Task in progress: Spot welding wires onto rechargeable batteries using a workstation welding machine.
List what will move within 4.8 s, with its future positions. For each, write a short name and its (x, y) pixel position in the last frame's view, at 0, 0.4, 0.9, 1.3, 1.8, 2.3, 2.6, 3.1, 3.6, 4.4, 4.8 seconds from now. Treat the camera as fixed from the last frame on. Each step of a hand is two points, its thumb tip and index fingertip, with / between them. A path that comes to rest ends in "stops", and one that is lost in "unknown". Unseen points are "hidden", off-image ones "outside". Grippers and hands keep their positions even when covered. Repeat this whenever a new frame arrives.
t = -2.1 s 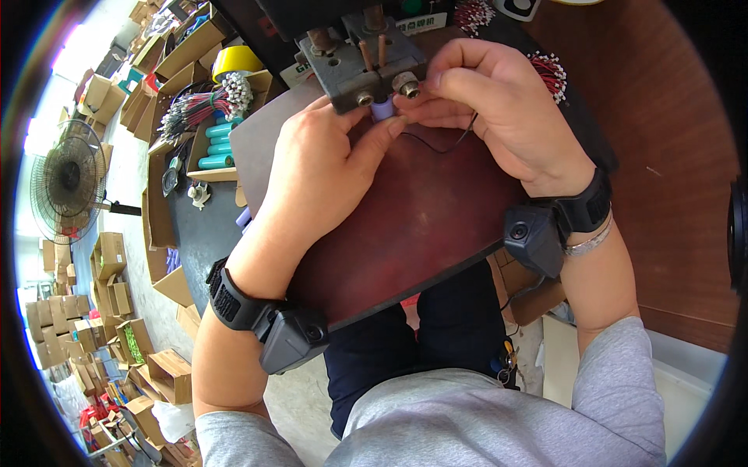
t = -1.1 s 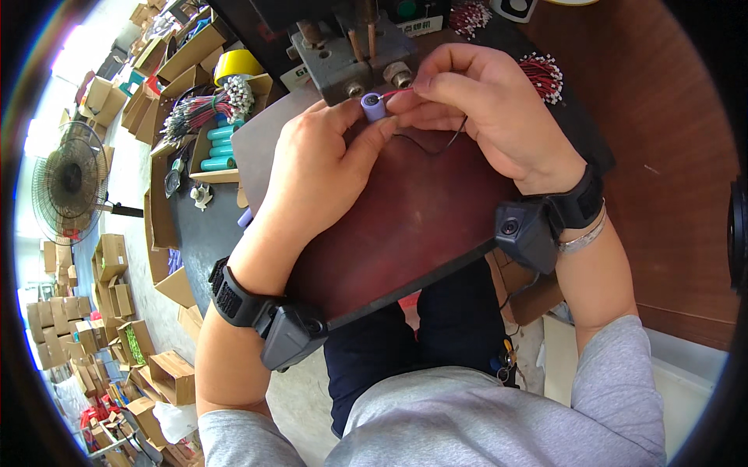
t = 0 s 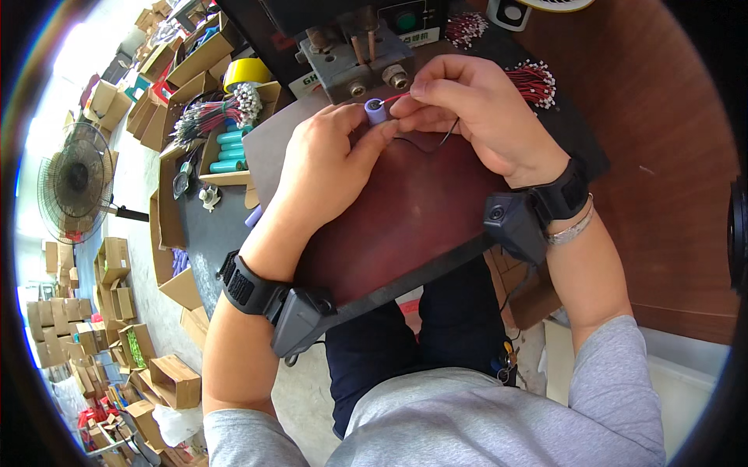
purple battery: (376, 111) (377, 116) (379, 112) (428, 123) (574, 277) hidden hidden hidden hidden hidden hidden
red and black wire lead: (444, 139) (444, 141) (447, 138) (448, 107) hidden hidden hidden hidden hidden hidden hidden
red and black wire lead: hidden hidden hidden hidden (545, 143) (524, 134) (528, 147) (628, 143) (684, 151) (391, 219) (397, 219)
left hand: (392, 130)/(369, 131) (392, 132)/(370, 134) (393, 131)/(370, 127) (397, 139)/(380, 124) (372, 125)/(365, 115) (370, 135)/(365, 128) (368, 135)/(364, 130) (372, 140)/(368, 132) (447, 180)/(427, 131) (385, 214)/(380, 202) (259, 219)/(254, 216)
right hand: (420, 84)/(416, 91) (422, 88)/(414, 96) (423, 89)/(417, 96) (471, 100)/(461, 101) (582, 274)/(584, 271) (533, 149)/(536, 142) (536, 159)/(543, 157) (609, 148)/(613, 157) (645, 160)/(645, 161) (424, 201)/(407, 180) (442, 183)/(437, 177)

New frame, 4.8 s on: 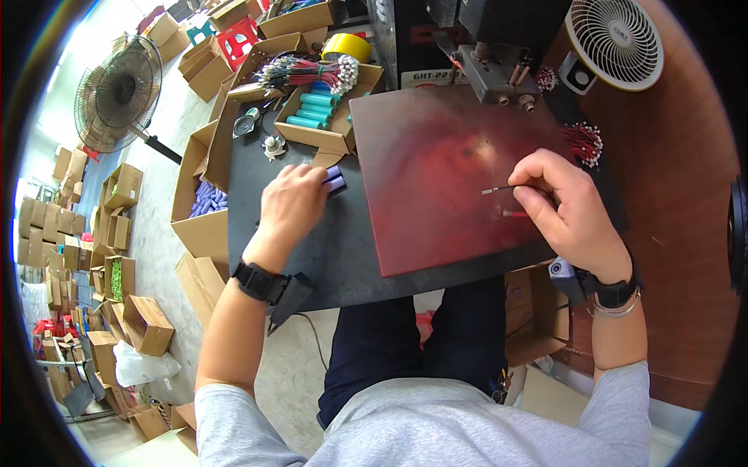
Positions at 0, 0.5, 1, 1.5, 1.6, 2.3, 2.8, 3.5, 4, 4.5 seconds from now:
purple battery: (331, 174) (376, 155) (474, 133) (475, 124) (476, 123) (473, 122) (476, 124) stops
red and black wire lead: (512, 198) (547, 182) (559, 174) (510, 116) (543, 159) (532, 152) (542, 158) stops
left hand: (325, 181)/(319, 176) (371, 170)/(368, 145) (475, 150)/(470, 127) (478, 141)/(474, 116) (477, 140)/(473, 116) (474, 138)/(465, 117) (477, 140)/(471, 120) (481, 139)/(473, 124) stops
right hand: (528, 191)/(527, 184) (540, 168)/(537, 162) (526, 139)/(519, 140) (508, 119)/(502, 119) (512, 116)/(505, 118) (504, 119)/(498, 119) (510, 120)/(506, 122) stops

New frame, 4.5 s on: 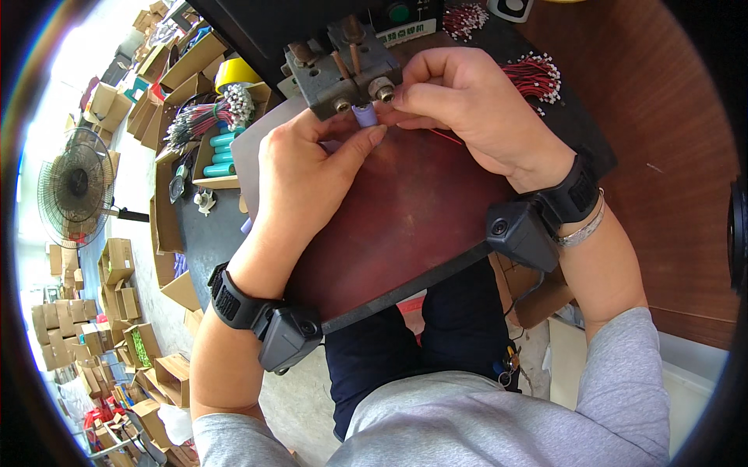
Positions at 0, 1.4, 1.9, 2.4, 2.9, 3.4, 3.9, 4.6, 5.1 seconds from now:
purple battery: (365, 116) (366, 112) (362, 113) (367, 112) (363, 134) (356, 158) (366, 112) stops
red and black wire lead: (446, 137) (448, 136) (449, 139) (453, 140) (440, 151) (511, 161) (462, 144) (462, 155) (461, 156)
left hand: (373, 134)/(363, 118) (375, 134)/(361, 113) (374, 136)/(361, 117) (376, 137)/(362, 118) (371, 152)/(354, 133) (365, 176)/(377, 135) (381, 131)/(368, 122) stops
right hand: (392, 99)/(392, 101) (398, 103)/(395, 104) (394, 102)/(394, 104) (399, 98)/(392, 94) (461, 187)/(466, 164) (510, 218)/(517, 207) (396, 99)/(394, 100) (390, 98)/(392, 101) (386, 103)/(389, 104)

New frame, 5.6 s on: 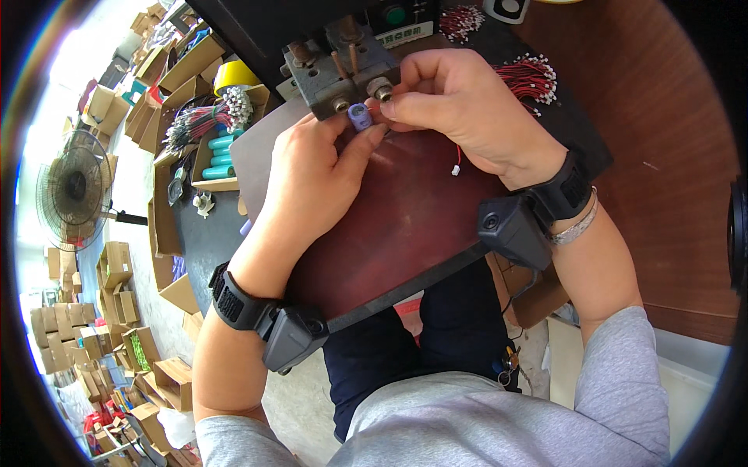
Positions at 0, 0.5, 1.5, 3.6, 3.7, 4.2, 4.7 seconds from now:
purple battery: (360, 117) (364, 116) (365, 114) (365, 112) (364, 115) (473, 151) (567, 272)
red and black wire lead: (458, 155) (460, 155) (458, 154) (459, 151) (459, 151) (490, 141) (579, 273)
left hand: (378, 133)/(364, 130) (382, 130)/(368, 123) (383, 129)/(368, 127) (377, 131)/(363, 122) (374, 132)/(359, 126) (383, 152)/(372, 128) (363, 136)/(359, 127)
right hand: (386, 107)/(385, 105) (387, 102)/(388, 101) (388, 105)/(388, 101) (392, 102)/(389, 103) (391, 103)/(389, 103) (505, 144)/(503, 140) (592, 256)/(595, 252)

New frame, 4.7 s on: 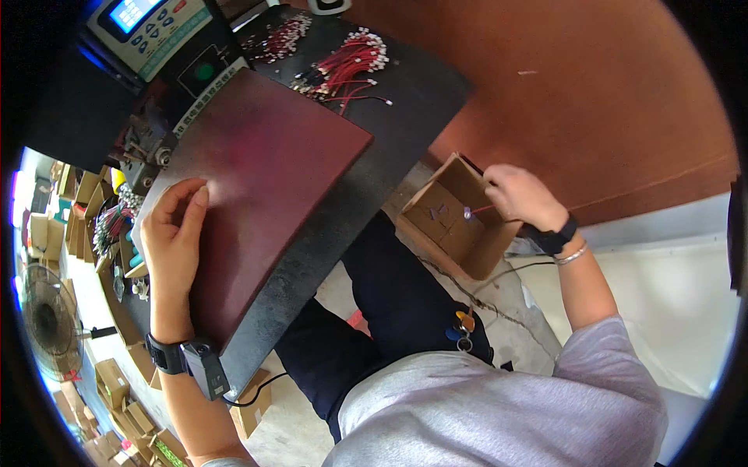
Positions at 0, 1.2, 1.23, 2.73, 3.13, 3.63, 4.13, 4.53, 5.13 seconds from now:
purple battery: hidden hidden hidden (187, 279) (171, 278) (205, 190) (206, 176) stops
red and black wire lead: hidden (343, 28) (328, 31) (227, 238) (214, 238) (257, 172) (269, 164) stops
left hand: (199, 192)/(198, 185) (209, 202)/(208, 193) (208, 202)/(207, 193) (178, 293)/(171, 288) (168, 293)/(157, 284) (199, 207)/(192, 187) (202, 193)/(193, 173) stops
right hand: (488, 186)/(490, 181) (359, 31)/(357, 25) (350, 33)/(348, 25) (238, 232)/(230, 227) (216, 225)/(218, 217) (196, 175)/(201, 177) (198, 158)/(203, 159) stops

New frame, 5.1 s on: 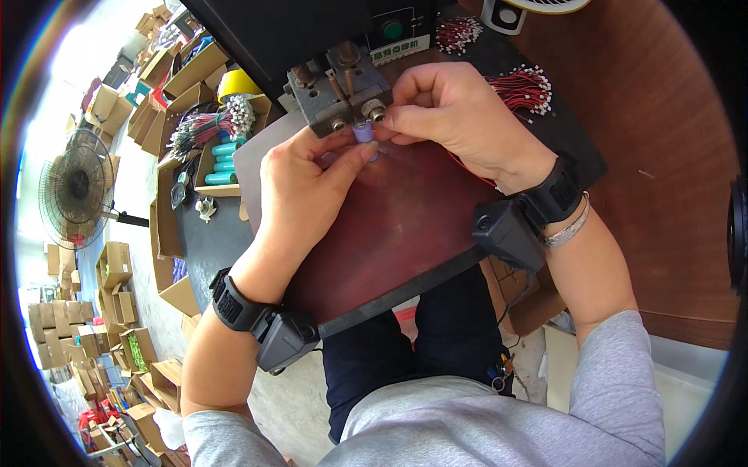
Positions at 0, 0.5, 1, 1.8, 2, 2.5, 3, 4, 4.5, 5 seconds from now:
purple battery: (363, 133) (361, 133) (363, 133) (357, 130) (356, 130) (357, 127) (358, 136) (358, 133) (349, 190) (368, 164)
red and black wire lead: (467, 168) (457, 163) (455, 161) (454, 158) (372, 119) (438, 164) (414, 148) (423, 159) (435, 217) (486, 163)
left hand: (364, 150)/(359, 128) (363, 150)/(358, 127) (364, 151)/(357, 128) (361, 147)/(351, 126) (359, 149)/(352, 128) (363, 145)/(354, 124) (361, 155)/(357, 134) (364, 153)/(356, 131) (350, 190)/(355, 175) (374, 178)/(373, 154)
right hand: (388, 119)/(388, 119) (386, 120)/(388, 120) (387, 120)/(389, 120) (383, 116)/(383, 119) (381, 120)/(383, 123) (381, 121)/(383, 124) (381, 127)/(383, 130) (399, 117)/(400, 107) (459, 240)/(458, 221) (492, 159)/(485, 149)

